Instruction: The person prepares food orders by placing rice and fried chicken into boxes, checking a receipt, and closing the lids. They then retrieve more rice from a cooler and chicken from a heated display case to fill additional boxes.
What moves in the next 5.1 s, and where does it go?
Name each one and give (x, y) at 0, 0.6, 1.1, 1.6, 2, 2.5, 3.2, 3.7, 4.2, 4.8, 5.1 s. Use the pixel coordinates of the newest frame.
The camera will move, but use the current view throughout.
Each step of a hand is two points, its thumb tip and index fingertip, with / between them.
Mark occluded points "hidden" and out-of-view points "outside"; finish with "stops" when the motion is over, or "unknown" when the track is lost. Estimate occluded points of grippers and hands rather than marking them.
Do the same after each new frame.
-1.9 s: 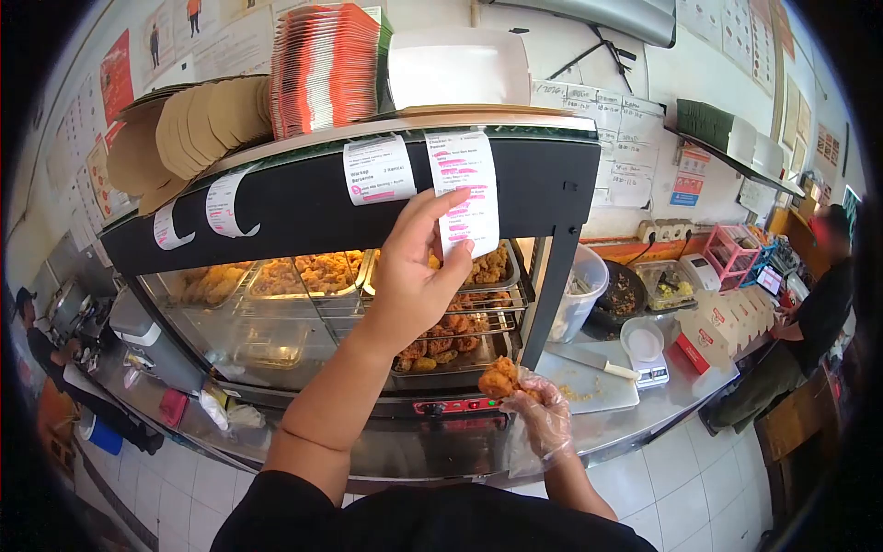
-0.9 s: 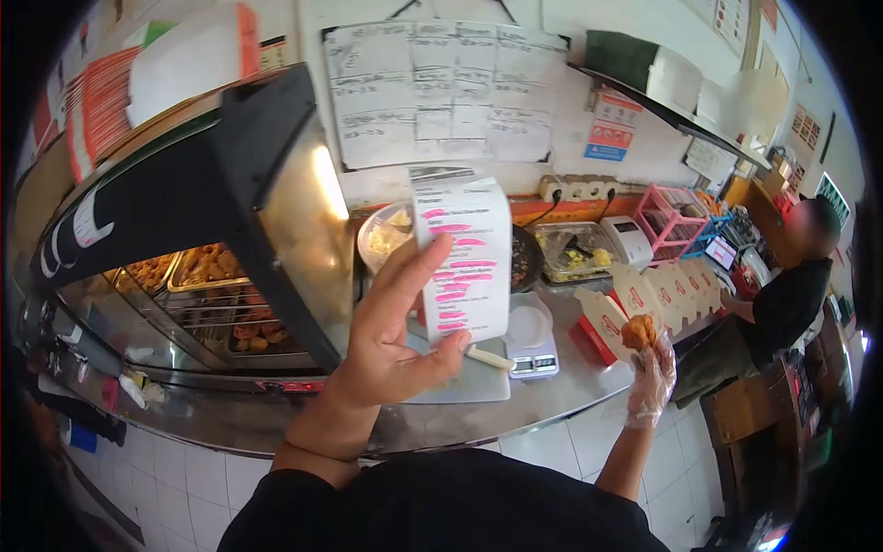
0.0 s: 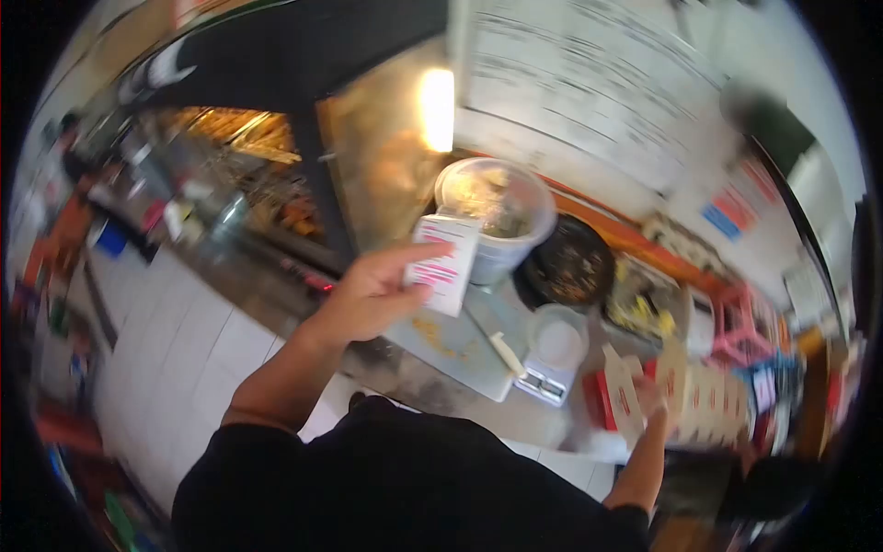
long receipt with pink highlights: (443, 262) (197, 247) (145, 296) (156, 266) (181, 249) (170, 277) (159, 268) (160, 284) (168, 271) (163, 284) (164, 280)
left hand: (426, 294)/(443, 244) (193, 283)/(195, 260) (143, 311)/(145, 297) (152, 284)/(156, 268) (175, 271)/(180, 256) (162, 292)/(170, 280) (153, 286)/(159, 272) (151, 297)/(158, 287) (160, 289)/(166, 275) (156, 301)/(163, 287) (158, 298)/(163, 284)
right hand: (634, 387)/(633, 379) (286, 299)/(281, 258) (279, 199)/(287, 180) (269, 188)/(276, 174) (262, 194)/(269, 178) (258, 188)/(275, 167) (276, 177)/(285, 163) (289, 179)/(299, 162) (303, 186)/(317, 174) (315, 184)/(318, 160) (301, 188)/(312, 170)

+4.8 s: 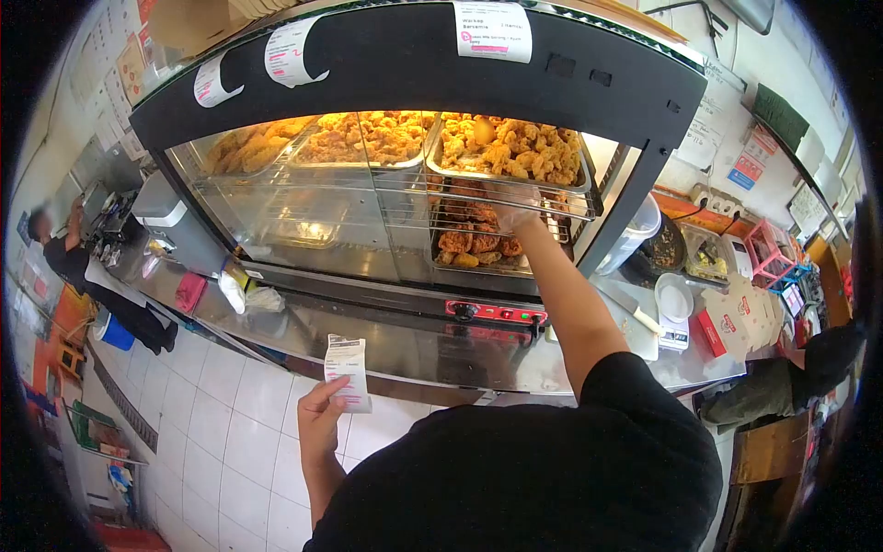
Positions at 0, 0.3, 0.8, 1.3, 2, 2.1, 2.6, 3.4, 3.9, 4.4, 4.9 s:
long receipt with pink highlights: (348, 373) (351, 367) (359, 373) (359, 373) (369, 367) (373, 365) (373, 363) (374, 363) (457, 338) (634, 350) (679, 322)
fried chicken drumstick: hidden hidden hidden hidden hidden hidden hidden hidden (521, 233) (705, 301) (763, 292)
fried chicken piece: hidden hidden (466, 212) (483, 206) (485, 207) (486, 205) (484, 208) (501, 202) (522, 283) (740, 331) (775, 299)
left hand: (346, 400)/(345, 377) (350, 396)/(349, 373) (357, 401)/(357, 379) (358, 401)/(357, 379) (366, 395)/(366, 372) (368, 392)/(368, 369) (371, 389)/(372, 367) (371, 388)/(372, 367) (447, 344)/(452, 329) (626, 344)/(630, 346) (674, 310)/(679, 311)
right hand: (498, 209)/(491, 184) (489, 215)/(493, 195) (476, 215)/(480, 202) (487, 210)/(504, 202) (483, 213)/(500, 194) (485, 209)/(500, 191) (486, 222)/(498, 202) (518, 197)/(523, 189) (533, 280)/(546, 272) (748, 307)/(736, 299) (781, 295)/(775, 291)

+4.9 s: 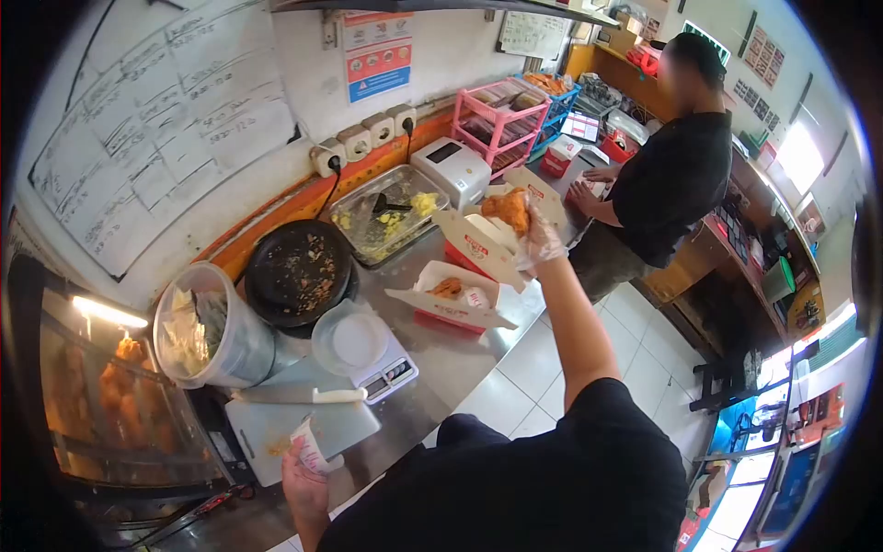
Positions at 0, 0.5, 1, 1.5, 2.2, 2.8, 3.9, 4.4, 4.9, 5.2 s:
long receipt with pink highlights: (312, 448) (385, 341) (435, 328) (440, 334) (443, 336) (410, 372) hidden hidden hidden hidden
fried chicken drumstick: (494, 207) (478, 215) (465, 222) (468, 250) stops
fried chicken piece: (516, 211) (482, 243) (477, 238) (508, 212) (493, 226) stops
fried chicken piece: hidden hidden hidden hidden hidden hidden hidden hidden (161, 545) outside
left hand: (289, 447)/(305, 431) (359, 355)/(376, 336) (416, 344)/(429, 323) (421, 349)/(430, 328) (426, 351)/(433, 331) (401, 400)/(404, 378) outside outside outside outside
right hand: (523, 198)/(509, 197) (485, 224)/(475, 229) (481, 222)/(468, 218) (511, 198)/(503, 201) (497, 224)/(498, 224) (518, 227)/(517, 226) (124, 495)/(107, 473) (121, 457)/(112, 433) (166, 551)/(150, 529) outside

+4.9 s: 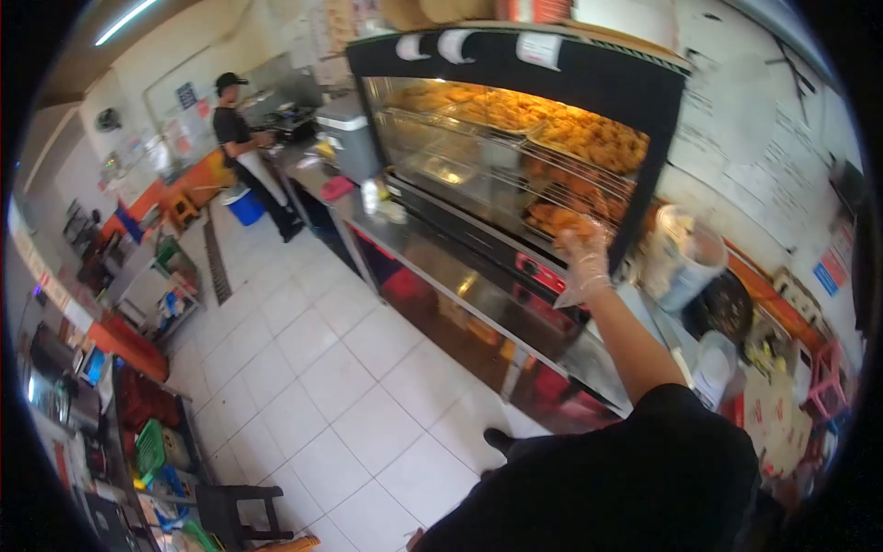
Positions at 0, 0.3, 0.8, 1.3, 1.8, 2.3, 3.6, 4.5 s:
long receipt with pink highlights: hidden hidden hidden (629, 455) (742, 437) (784, 281) (691, 241) (720, 258)
fried chicken piece: (568, 224) (654, 287) (811, 394) (801, 437) hidden hidden hidden hidden
green sauce packet: hidden hidden hidden hidden hidden hidden (696, 265) (756, 250)
left hand: (422, 520)/(421, 521) (436, 521)/(431, 523) (557, 499)/(546, 498) (634, 470)/(623, 468) (746, 429)/(738, 431) (783, 304)/(782, 266) (694, 260)/(682, 229) (722, 279)/(714, 243)
right hand: (571, 229)/(582, 215) (682, 299)/(665, 264) (811, 404)/(816, 387) (798, 433)/(796, 436) (777, 454)/(776, 452) (814, 331)/(822, 314) (699, 254)/(696, 248) (772, 245)/(769, 247)

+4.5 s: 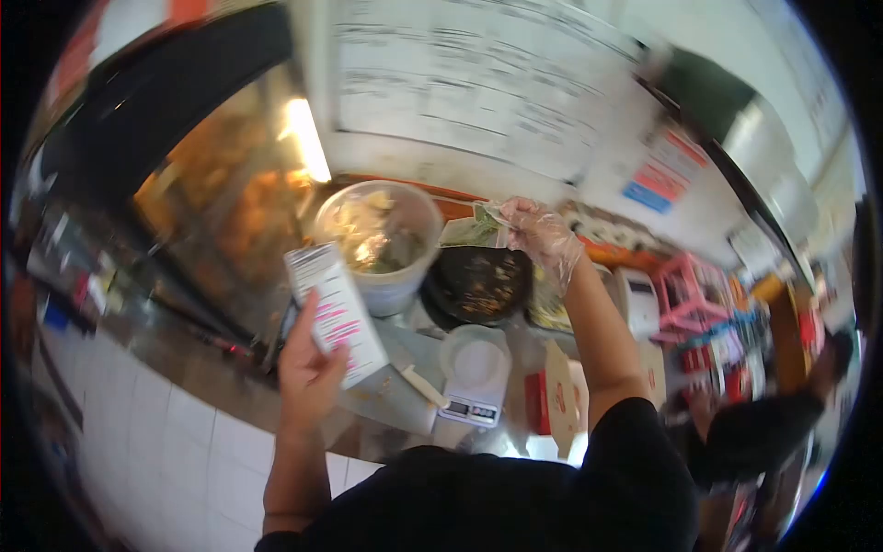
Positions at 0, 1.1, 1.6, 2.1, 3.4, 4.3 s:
long receipt with pink highlights: (335, 313) (615, 383) (653, 367) (643, 374) (544, 395) (545, 410)
green sauce packet: (472, 228) (655, 378) hidden hidden hidden hidden
left hand: (345, 348)/(316, 291) (618, 401)/(610, 361) (652, 391)/(649, 351) (648, 397)/(644, 356) (522, 427)/(520, 379) (524, 448)/(515, 393)
right hand: (507, 209)/(503, 213) (665, 380)/(663, 379) (680, 370)/(685, 361) (653, 408)/(661, 391) (580, 295)/(571, 276) (601, 310)/(598, 305)

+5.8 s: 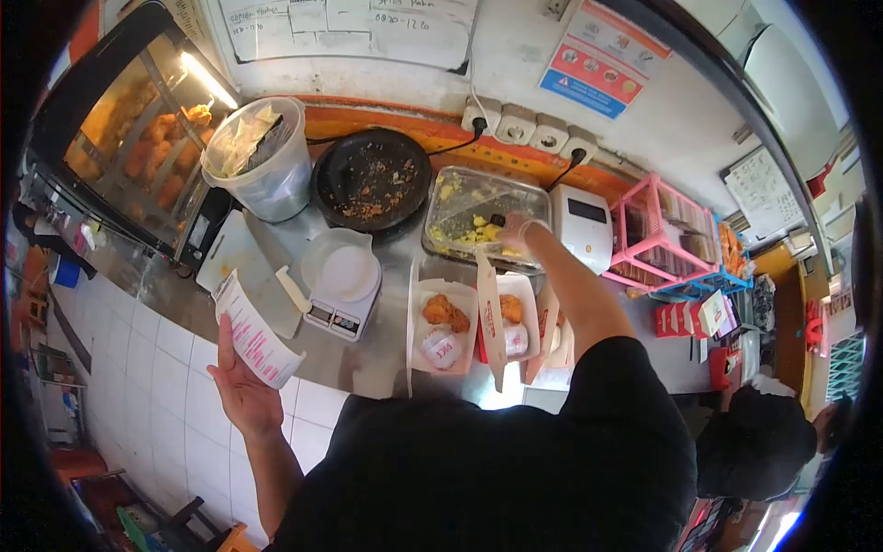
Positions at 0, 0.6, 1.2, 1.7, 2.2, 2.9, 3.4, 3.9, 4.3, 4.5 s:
long receipt with pink highlights: (255, 331) (269, 302) (278, 300) (288, 300) (273, 323) (328, 320) (321, 325) (315, 329) (306, 328) (295, 337)
black serving spoon: (499, 221) (495, 226) (479, 226) (475, 235) (507, 201) (510, 341) (501, 341) (512, 335) (518, 282) (505, 224)
portion of scrambled egg: hidden hidden (475, 236) (474, 243) (494, 203) (501, 350) (494, 348) (501, 348) stops
left hand: (204, 365)/(230, 313) (212, 340)/(251, 282) (212, 338)/(248, 282) (218, 339)/(256, 281) (210, 362)/(242, 303) (254, 349)/(302, 295) unknown
right hand: (502, 244)/(512, 233) (490, 238)/(498, 217) (482, 240)/(483, 214) (478, 258)/(481, 230) (501, 230)/(496, 213) (498, 359)/(510, 341) (491, 359)/(506, 340) (512, 353)/(497, 328) (526, 298)/(524, 267) (512, 238)/(515, 213)

